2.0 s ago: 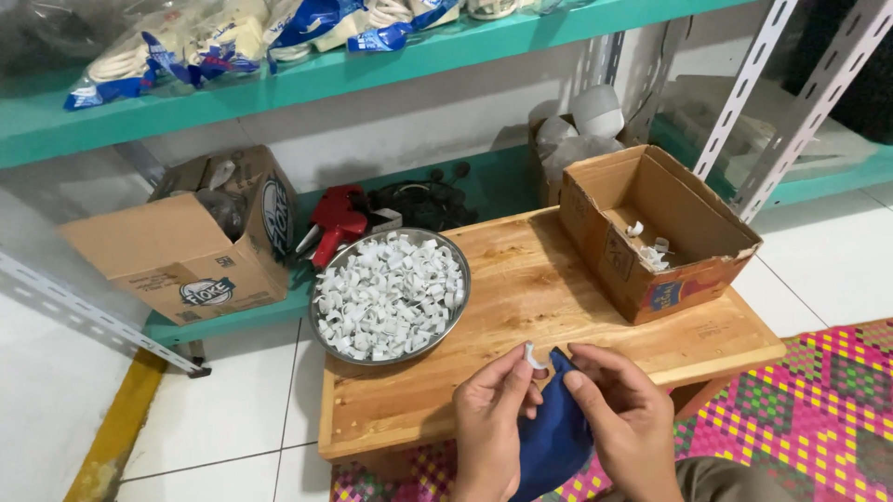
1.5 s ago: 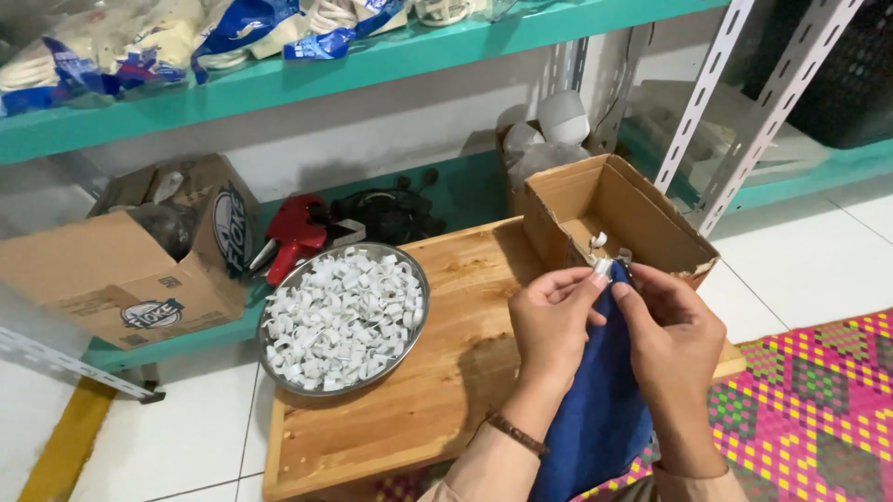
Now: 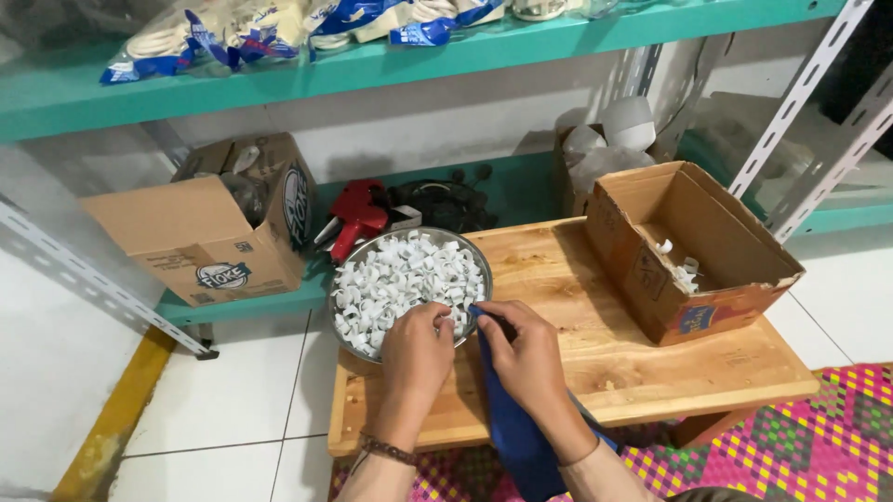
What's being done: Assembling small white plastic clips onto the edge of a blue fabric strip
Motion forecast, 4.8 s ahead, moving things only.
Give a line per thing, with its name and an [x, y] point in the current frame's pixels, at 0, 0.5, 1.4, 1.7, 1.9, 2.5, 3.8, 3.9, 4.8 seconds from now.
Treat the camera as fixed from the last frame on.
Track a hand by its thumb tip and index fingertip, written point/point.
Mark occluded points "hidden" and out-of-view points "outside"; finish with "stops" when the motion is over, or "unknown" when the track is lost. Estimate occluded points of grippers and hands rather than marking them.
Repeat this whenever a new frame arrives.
blue cloth: [519, 425] [505, 426] [522, 436] [526, 449] [539, 452] [556, 478] [567, 494] [571, 495] [562, 485]
white plastic cable clip: hidden hidden [516, 358] [521, 380] [523, 390] [523, 405] [549, 433] [552, 441] [557, 420]
left hand: [447, 319]/[449, 313] [448, 314]/[444, 309] [514, 365]/[520, 360] [525, 388]/[522, 381] [526, 397]/[525, 383] [540, 411]/[534, 387] [550, 441]/[541, 402] [555, 448]/[548, 408] [559, 423]/[561, 400]
right hand: [483, 318]/[476, 306] [475, 323]/[468, 312] [534, 359]/[534, 341] [540, 387]/[539, 369] [547, 394]/[545, 379] [564, 418]/[555, 399] [575, 441]/[558, 429] [571, 442]/[553, 427] [582, 432]/[566, 410]

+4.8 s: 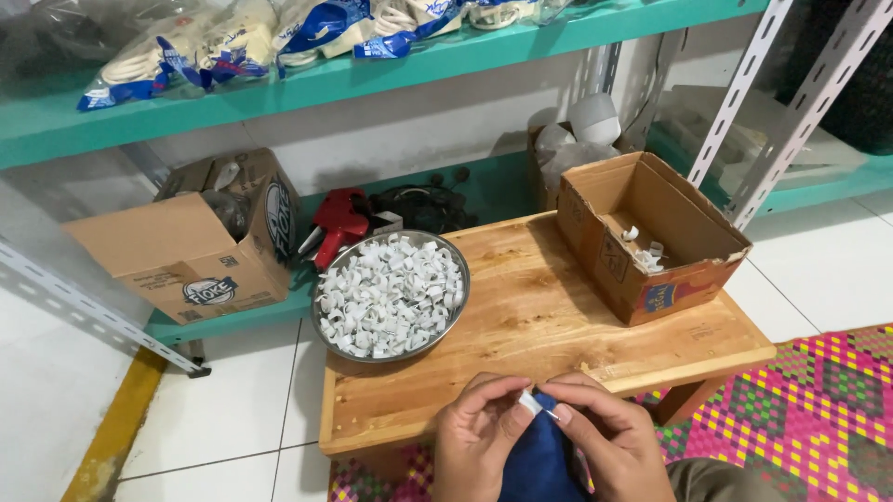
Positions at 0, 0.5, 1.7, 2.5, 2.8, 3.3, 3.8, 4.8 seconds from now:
white plastic cable clip: [529, 402] [519, 394] [518, 390] [515, 388] [515, 388] [509, 386] [515, 394] [517, 396]
left hand: [531, 404]/[532, 383] [523, 400]/[519, 385] [512, 393]/[510, 383] [508, 394]/[500, 393] [508, 394]/[504, 392] [501, 392]/[497, 385] [505, 395]/[515, 377] [523, 405]/[522, 381]
right hand: [555, 412]/[539, 393] [541, 412]/[542, 398] [532, 416]/[537, 401] [534, 414]/[536, 405] [539, 408]/[536, 396] [531, 413]/[530, 393] [536, 405]/[531, 393] [540, 400]/[538, 388]

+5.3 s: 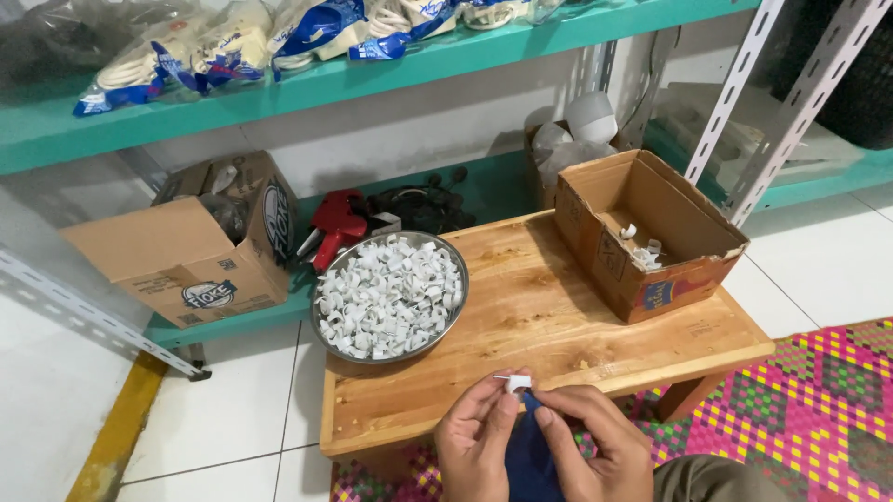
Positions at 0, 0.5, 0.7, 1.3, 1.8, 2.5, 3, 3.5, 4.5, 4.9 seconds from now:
blue cloth: [529, 456] [526, 452] [526, 459] [530, 450] [533, 457] [526, 459] [524, 437] [519, 456] [533, 454] [531, 449]
left hand: [513, 397]/[513, 374] [519, 401]/[517, 375] [518, 403]/[516, 378] [515, 395]/[524, 378] [496, 391]/[508, 375] [506, 397]/[519, 388] [511, 398]/[511, 377] [513, 402]/[519, 381] [501, 390]/[511, 382] [514, 395]/[519, 372]
right hand: [540, 410]/[533, 398] [525, 420]/[526, 391] [531, 417]/[521, 395] [540, 418]/[527, 395] [548, 406]/[534, 390] [522, 420]/[513, 399] [528, 412]/[517, 387] [539, 420]/[516, 388] [546, 397]/[536, 379] [536, 405]/[532, 391]

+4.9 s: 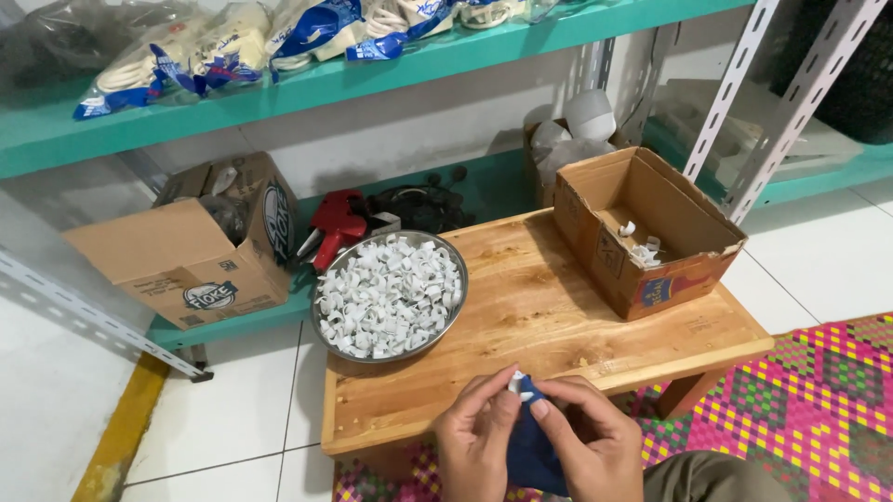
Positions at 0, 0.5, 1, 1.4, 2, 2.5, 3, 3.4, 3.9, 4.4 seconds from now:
blue cloth: [532, 446] [531, 457] [528, 437] [548, 437] [649, 366] [642, 372] [537, 402] [523, 402] [525, 399] [512, 428]
white plastic cable clip: [518, 385] [518, 387] [509, 377] [534, 357] [642, 232] hidden hidden hidden hidden hidden
white plastic cable clip: hidden hidden hidden hidden hidden hidden hidden hidden [451, 294] [498, 368]
left hand: [514, 393]/[519, 370] [521, 397]/[528, 374] [523, 391]/[507, 362] [532, 367]/[524, 348] [650, 238]/[633, 228] [644, 259]/[652, 252] [465, 300]/[472, 295] [439, 301]/[429, 281] [456, 299]/[450, 295] [496, 369]/[501, 359]
right hand: [536, 403]/[532, 388] [540, 411]/[526, 396] [536, 396]/[536, 384] [557, 376]/[561, 360] [683, 244]/[685, 238] [664, 262]/[664, 249] [499, 296]/[489, 286] [479, 306]/[471, 297] [496, 308]/[489, 299] [520, 377]/[514, 357]

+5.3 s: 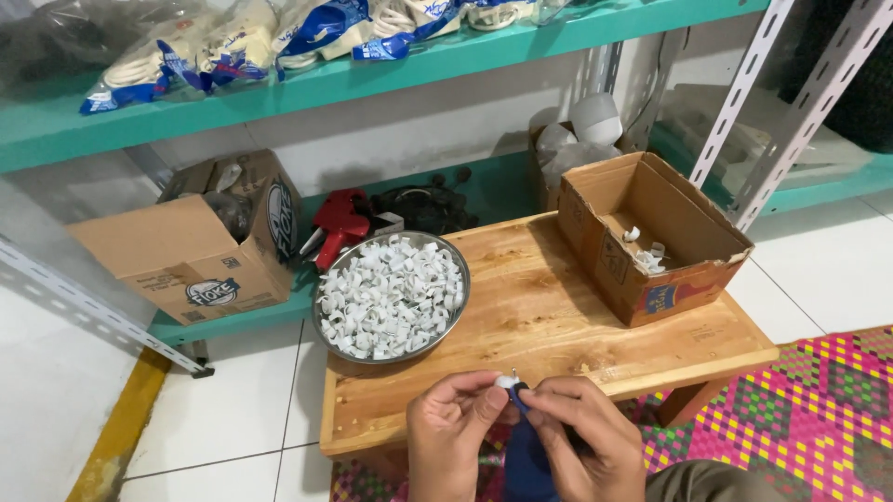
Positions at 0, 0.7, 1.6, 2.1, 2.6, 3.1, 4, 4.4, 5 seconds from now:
white plastic cable clip: [507, 382] [509, 390] [523, 404] [523, 399] [524, 391] [523, 397] [513, 398] stops
left hand: [505, 391]/[501, 378] [496, 387]/[504, 377] [513, 396]/[523, 387] [512, 390]/[514, 374] [524, 398]/[526, 370] [519, 401]/[531, 372] [516, 403]/[524, 384] [511, 400]/[515, 380] [505, 398]/[523, 388]
right hand: [530, 407]/[523, 395] [541, 413]/[533, 402] [541, 409]/[536, 400] [538, 407]/[540, 398] [545, 403]/[540, 388] [545, 405]/[540, 393] [543, 414]/[524, 395] [538, 411]/[531, 396] [535, 411]/[532, 403]

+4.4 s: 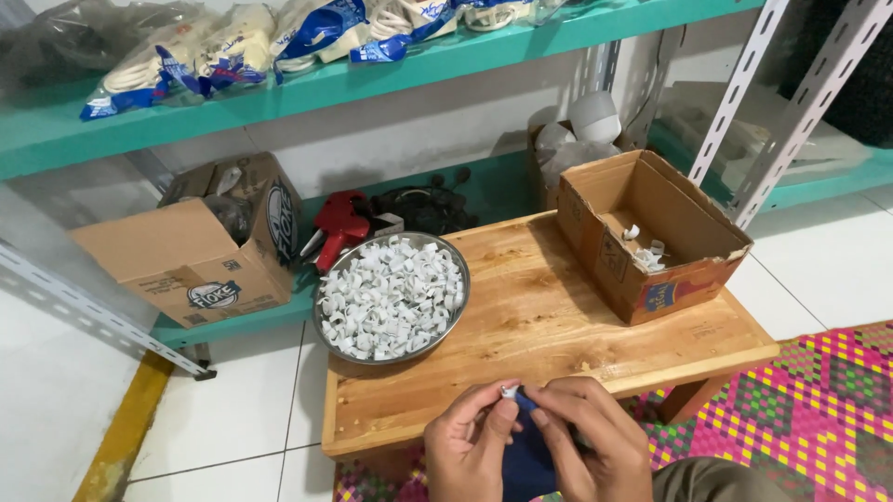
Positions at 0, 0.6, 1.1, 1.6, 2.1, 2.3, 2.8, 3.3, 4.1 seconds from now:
left hand: [511, 400]/[515, 380] [505, 398]/[523, 388] [497, 392]/[514, 384] [507, 403]/[521, 391] [515, 401]/[523, 385] [532, 413]/[524, 375] [509, 404]/[518, 384] [505, 401]/[521, 381] [503, 398]/[528, 376]
right hand: [538, 410]/[530, 396] [534, 411]/[531, 402] [526, 424]/[522, 413] [536, 411]/[523, 398] [534, 412]/[528, 397] [541, 401]/[533, 393] [536, 409]/[533, 394] stops

